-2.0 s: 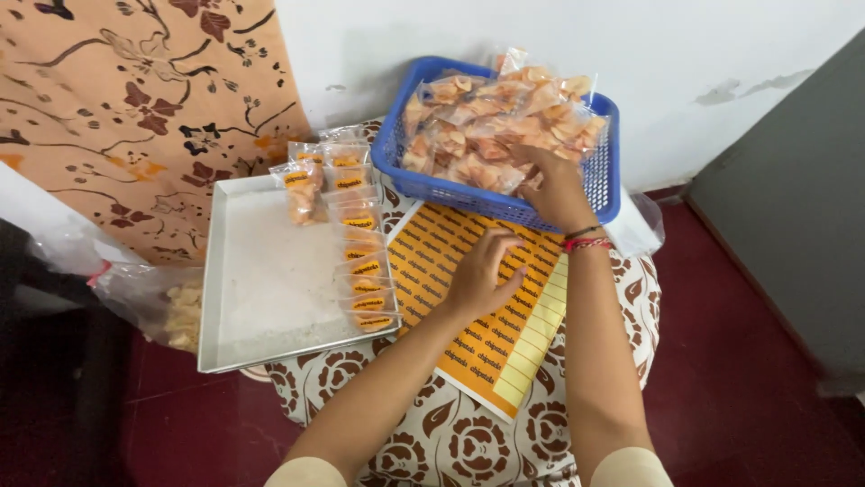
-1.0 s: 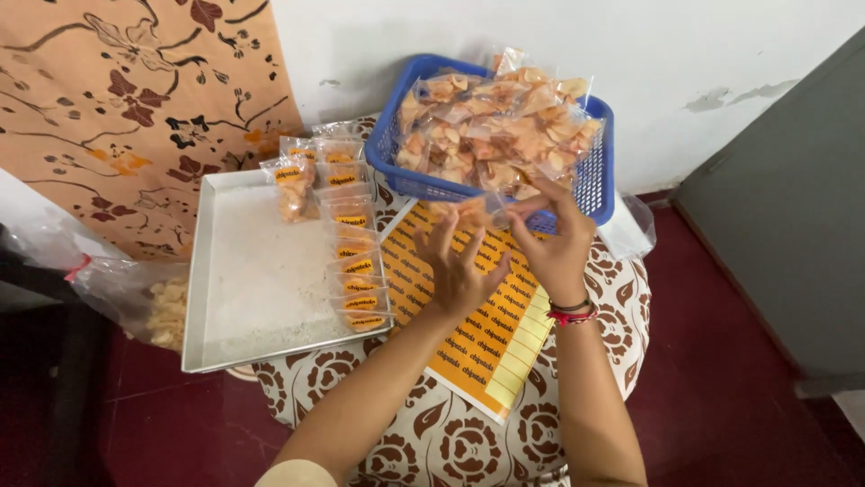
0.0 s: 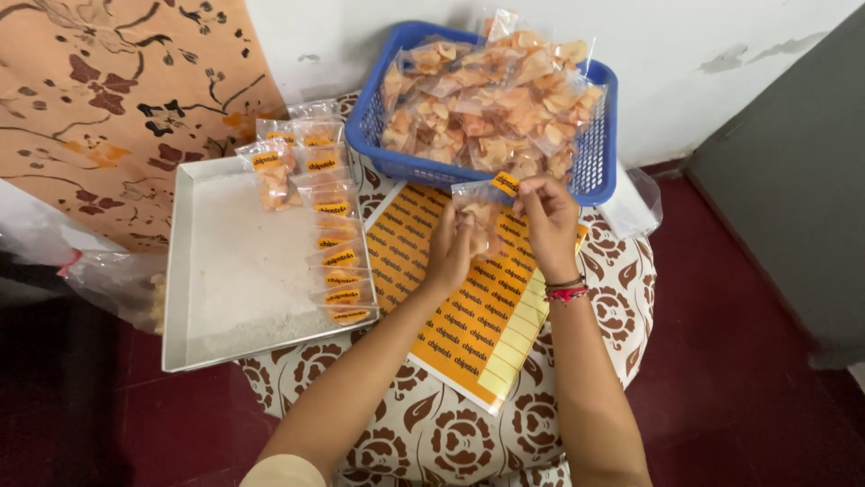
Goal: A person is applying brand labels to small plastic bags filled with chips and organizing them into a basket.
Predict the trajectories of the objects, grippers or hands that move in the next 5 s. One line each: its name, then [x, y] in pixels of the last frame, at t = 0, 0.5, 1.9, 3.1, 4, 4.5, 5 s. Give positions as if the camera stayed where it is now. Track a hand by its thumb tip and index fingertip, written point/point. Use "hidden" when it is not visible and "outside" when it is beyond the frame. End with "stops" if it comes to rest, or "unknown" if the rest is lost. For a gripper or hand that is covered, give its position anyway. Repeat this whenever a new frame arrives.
small clear bag of chips: [477, 219] [480, 229] [478, 231] [474, 227] [472, 225] [480, 225] [492, 232]
orange brand label sticker: [506, 183] [484, 209] [478, 213] [475, 211] [469, 206] [474, 208] [489, 213]
left hand: [473, 218]/[478, 203] [470, 218]/[478, 216] [479, 222]/[481, 219] [476, 221]/[477, 223] [462, 210]/[471, 214] [473, 214]/[480, 215] [483, 222]/[484, 218]
right hand: [525, 185]/[516, 188] [499, 210]/[494, 214] [493, 212]/[492, 219] [487, 216]/[491, 219] [474, 210]/[480, 209] [489, 211]/[490, 203] [500, 209]/[499, 205]

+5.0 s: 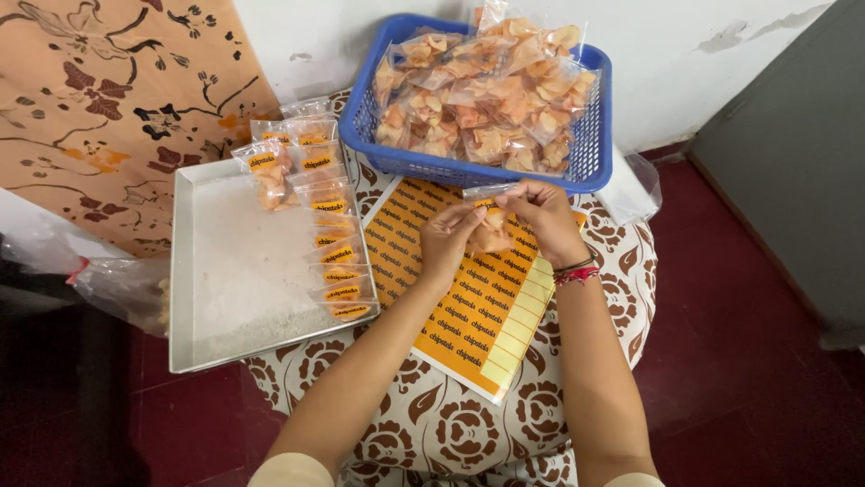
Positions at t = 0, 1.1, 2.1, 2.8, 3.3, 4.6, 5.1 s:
right hand: [496, 200]/[495, 195] [489, 208]/[488, 205] [484, 207]/[485, 211] [482, 211]/[489, 214] [484, 207]/[489, 204] [493, 213]/[495, 206] [496, 214]/[490, 208]

